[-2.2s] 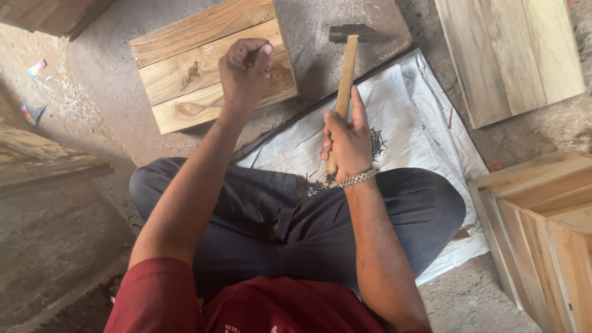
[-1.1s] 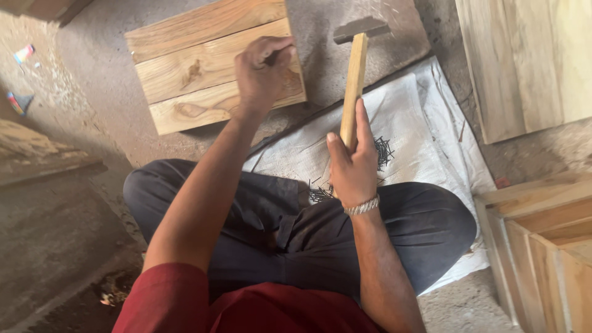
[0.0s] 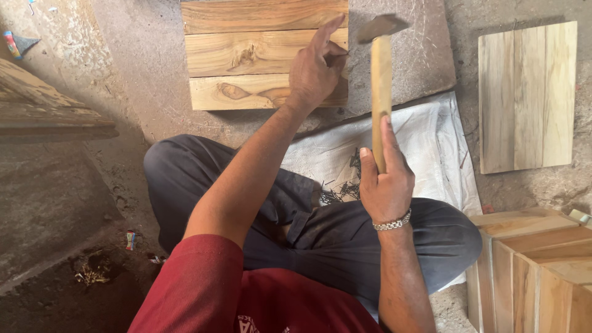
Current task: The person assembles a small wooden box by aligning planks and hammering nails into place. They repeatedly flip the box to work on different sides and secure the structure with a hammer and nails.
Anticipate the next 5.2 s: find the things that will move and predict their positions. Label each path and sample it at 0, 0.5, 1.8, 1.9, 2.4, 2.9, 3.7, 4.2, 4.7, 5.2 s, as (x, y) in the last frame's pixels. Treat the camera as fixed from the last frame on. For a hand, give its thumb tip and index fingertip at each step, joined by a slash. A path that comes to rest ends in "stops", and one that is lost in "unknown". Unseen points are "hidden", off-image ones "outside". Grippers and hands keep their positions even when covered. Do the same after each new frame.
hammer with wooden handle: (381, 83) (394, 110) (391, 104) (390, 104) (388, 101) (401, 106) (410, 93) (408, 96) (392, 74) (380, 88)
small dark nail: (346, 54) (339, 40) hidden hidden hidden hidden hidden hidden hidden hidden
small dark nail: hidden hidden hidden hidden hidden (352, 168) (353, 32) (356, 38) (351, 50) (351, 52)
left hand: (343, 60)/(339, 18) (338, 44)/(338, 37) (357, 168)/(356, 140) (356, 167)/(356, 143) (352, 167)/(355, 150) (353, 171)/(354, 166) (349, 37)/(352, 29) (352, 41)/(357, 35) (348, 55)/(349, 12) (345, 57)/(340, 2)
right hand: (363, 148)/(387, 117) (372, 145)/(398, 119) (370, 129)/(392, 104) (368, 129)/(390, 105) (368, 126)/(391, 103) (381, 130)/(403, 107) (387, 122)/(408, 102) (385, 123)/(408, 103) (369, 147)/(399, 113) (367, 148)/(393, 117)

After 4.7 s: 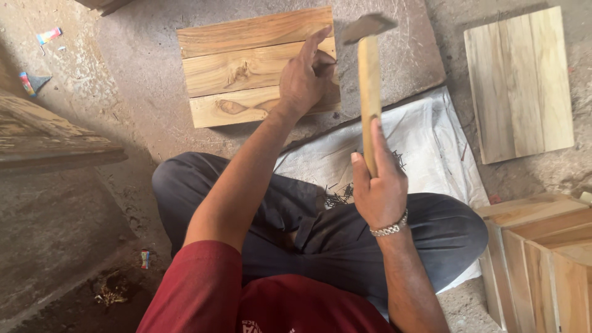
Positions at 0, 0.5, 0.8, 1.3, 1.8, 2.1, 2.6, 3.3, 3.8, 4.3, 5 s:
hammer with wooden handle: (370, 83) (360, 98) (424, 69) (455, 101) (387, 107) (388, 126) (364, 174) (390, 141) (393, 122) (395, 117) (389, 102)
small dark nail: hidden hidden hidden hidden hidden hidden hidden (344, 166) (338, 50) (338, 46) (340, 67)
left hand: (331, 68)/(328, 28) (329, 69)/(318, 19) (325, 71)/(316, 20) (321, 70)/(317, 28) (320, 67)/(313, 36) (342, 135)/(337, 125) (361, 199)/(360, 186) (342, 172)/(347, 163) (334, 53)/(338, 47) (336, 49)/(338, 43) (338, 72)/(338, 45)
right hand: (355, 154)/(380, 120) (353, 155)/(374, 124) (385, 165)/(416, 137) (399, 162)/(429, 137) (361, 164)/(389, 137) (363, 167)/(394, 135) (354, 208)/(379, 182) (369, 179)/(392, 146) (373, 161)/(392, 132) (374, 160)/(394, 132) (373, 171)/(396, 139)

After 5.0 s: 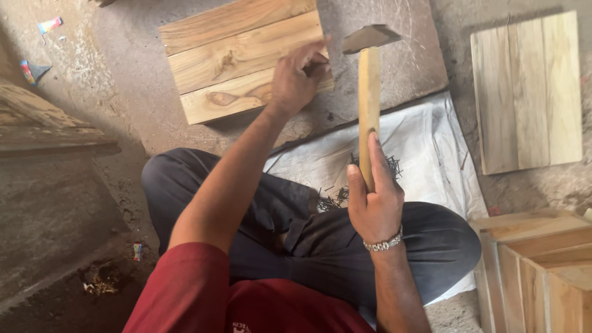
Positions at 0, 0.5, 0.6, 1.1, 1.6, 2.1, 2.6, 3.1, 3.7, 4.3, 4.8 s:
hammer with wooden handle: (369, 97) hidden (146, 134) (50, 173) (119, 140) (284, 182) (216, 202) (171, 173) (208, 140) (201, 110) (201, 110)
small wooden plank box: (247, 55) (247, 55) (247, 55) (247, 55) (247, 55) (247, 55) (247, 55) (247, 55) (268, 68) (259, 80) (263, 81)
left hand: (326, 67)/(326, 39) (325, 71)/(309, 17) (324, 72)/(309, 17) (319, 68)/(304, 19) (318, 63)/(309, 23) (319, 62)/(309, 26) (320, 61)/(311, 29) (316, 51)/(303, 15) (259, 41)/(243, 18) (224, 49)/(208, 39) (208, 102)/(181, 80)
right hand: (352, 166)/(375, 135) (349, 159)/(371, 130) (345, 161)/(362, 130) (341, 164)/(359, 132) (370, 166)/(398, 141) (407, 165)/(435, 144) (376, 161)/(406, 132) (355, 153)/(383, 118) (348, 159)/(376, 124) (318, 138)/(347, 85) (333, 120)/(373, 89)

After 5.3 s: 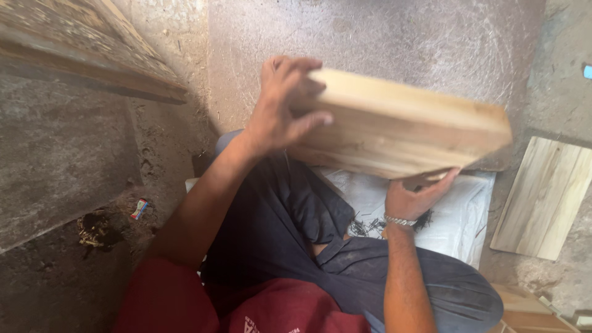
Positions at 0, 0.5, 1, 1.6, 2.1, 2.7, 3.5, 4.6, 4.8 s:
hammer with wooden handle: (561, 256) (561, 256) (561, 256) (561, 256) (561, 256) (561, 256) (576, 244) outside (532, 250)
small wooden plank box: (393, 126) (385, 101) (391, 109) (382, 134) (362, 131) (369, 134) (358, 127) (352, 112) (347, 108)
left hand: (330, 115)/(319, 83) (335, 65)/(313, 51) (333, 78)/(307, 68) (346, 90)/(327, 69) (305, 104)/(281, 85) (395, 154)/(415, 83) (395, 148)/(396, 105) (399, 125)/(405, 74) unknown
right hand: (405, 166)/(458, 167) (421, 150)/(450, 122) (365, 154)/(378, 144) (413, 162)/(435, 152) (402, 140)/(425, 126) (412, 150)/(452, 136) (472, 234)/(521, 211) (465, 230)/(521, 204) (438, 223)/(481, 195)

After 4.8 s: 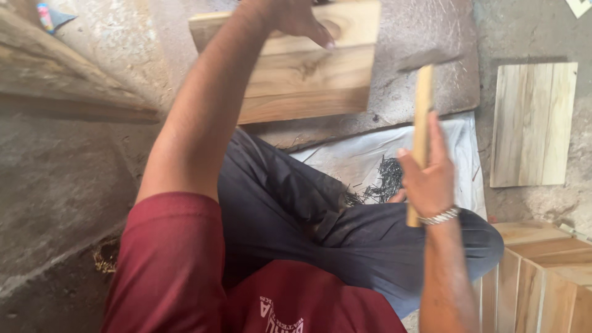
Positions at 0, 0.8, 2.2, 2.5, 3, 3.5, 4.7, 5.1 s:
hammer with wooden handle: (423, 116) (382, 145) (405, 138) (409, 132) (408, 122) (401, 121) (397, 88) (370, 106)
small wooden plank box: (287, 73) (277, 68) stops
small dark nail: hidden hidden hidden (343, 91) (349, 57) (351, 62) (350, 69) hidden
right hand: (400, 153)/(434, 113) (361, 157)/(377, 130) (376, 144)/(394, 126) (376, 141)/(394, 123) (376, 138)/(394, 122) (382, 150)/(385, 134) (390, 156)/(411, 127) (378, 152)/(399, 125)

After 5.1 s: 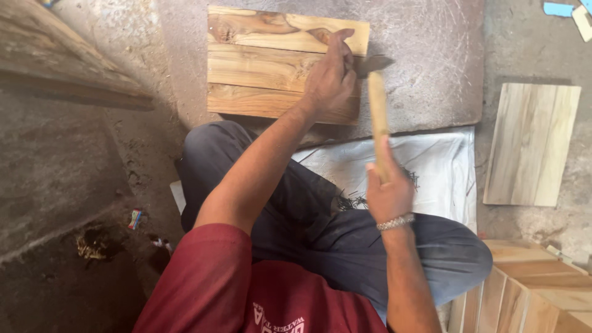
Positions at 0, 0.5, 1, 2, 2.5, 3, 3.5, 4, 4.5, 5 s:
hammer with wooden handle: (378, 111) (389, 117) (415, 137) (427, 135) (415, 126) (415, 126) (408, 126) (399, 79) (425, 56) (533, 95)
small dark nail: hidden hidden hidden hidden (343, 53) (359, 30) (358, 30) (356, 35) (357, 41) hidden
left hand: (348, 72)/(350, 31) (348, 67)/(344, 34) (373, 140)/(373, 129) (349, 208)/(357, 199) (340, 59)/(343, 52) (353, 28)/(356, 25) (353, 31)/(360, 28) (352, 42)/(357, 23) (349, 43)/outside (341, 46)/outside
right hand: (383, 158)/(407, 132) (373, 166)/(398, 145) (392, 167)/(417, 148) (402, 161)/(433, 152) (365, 50)/(366, 49) (359, 51)/(363, 46) (384, 146)/(402, 142) (378, 137)/(411, 108) (387, 122)/(421, 90) (441, 135)/(500, 115)

